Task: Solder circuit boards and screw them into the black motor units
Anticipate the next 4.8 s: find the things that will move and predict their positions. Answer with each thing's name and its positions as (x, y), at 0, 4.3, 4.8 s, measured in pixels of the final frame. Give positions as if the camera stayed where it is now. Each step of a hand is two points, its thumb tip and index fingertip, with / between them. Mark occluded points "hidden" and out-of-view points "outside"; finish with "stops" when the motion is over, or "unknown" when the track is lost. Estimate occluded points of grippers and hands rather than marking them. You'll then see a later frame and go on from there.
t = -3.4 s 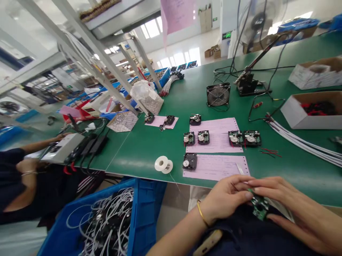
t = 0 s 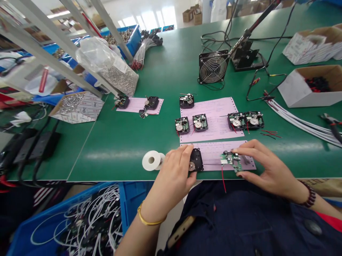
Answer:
green circuit board with red wire: (232, 161) (196, 157) (196, 157)
right hand: (236, 170)/(232, 152) outside/(340, 125) (315, 138)/(308, 131)

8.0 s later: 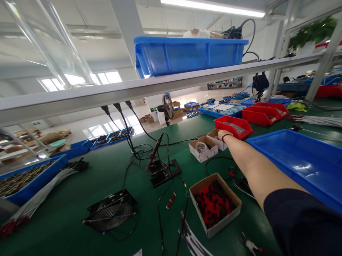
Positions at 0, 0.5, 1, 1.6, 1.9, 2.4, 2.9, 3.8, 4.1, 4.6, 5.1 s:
right hand: (214, 138)/(217, 135) (215, 133)/(218, 133) (192, 179)/(194, 183) outside outside outside unknown

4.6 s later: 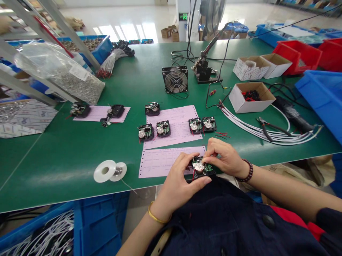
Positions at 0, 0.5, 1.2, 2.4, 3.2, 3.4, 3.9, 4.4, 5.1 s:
green circuit board with red wire: (204, 166) (193, 165) (192, 165) (198, 168) (196, 165) (195, 165) (194, 164) (195, 166) (195, 167)
black motor unit: (203, 169) (193, 168) (192, 168) (198, 171) (197, 169) (195, 168) (193, 167) (195, 169) (195, 171)
left hand: (210, 178)/(201, 156) (204, 180)/(191, 155) (202, 183)/(188, 156) (205, 182)/(197, 156) (203, 177)/(195, 155) (199, 175)/(192, 155) (198, 175)/(191, 155) (199, 177)/(193, 156) (203, 178)/(195, 156)
right hand: (202, 160)/(206, 161) (215, 144)/(207, 146) (218, 148)/(213, 149) (204, 160)/(203, 163) (205, 165)/(199, 161) (213, 162)/(206, 151) (221, 149)/(221, 150) (214, 148)/(212, 149) (197, 163)/(195, 166)

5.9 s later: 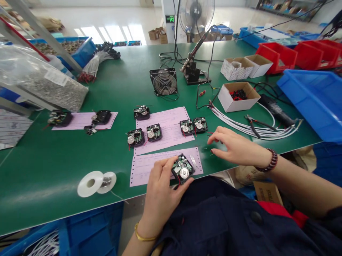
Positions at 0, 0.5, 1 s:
green circuit board with red wire: (182, 167) (186, 169) (188, 172)
black motor unit: (183, 170) (186, 171) (189, 176)
left hand: (189, 176)/(179, 157) (191, 178)/(181, 159) (194, 180)/(186, 160)
right hand: (212, 151)/(208, 147) (213, 155)/(212, 156) (196, 172)/(195, 173)

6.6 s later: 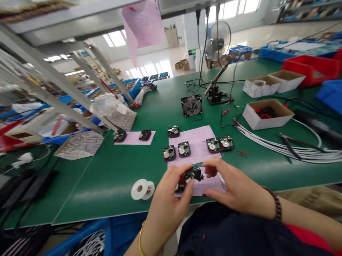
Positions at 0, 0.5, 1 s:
green circuit board with black component: (191, 176) (214, 187) (203, 182)
left hand: (190, 181)/(194, 168) (217, 191)/(221, 179) (211, 184)/(206, 174)
right hand: (206, 191)/(203, 171) (230, 177)/(223, 177) (239, 171)/(236, 166)

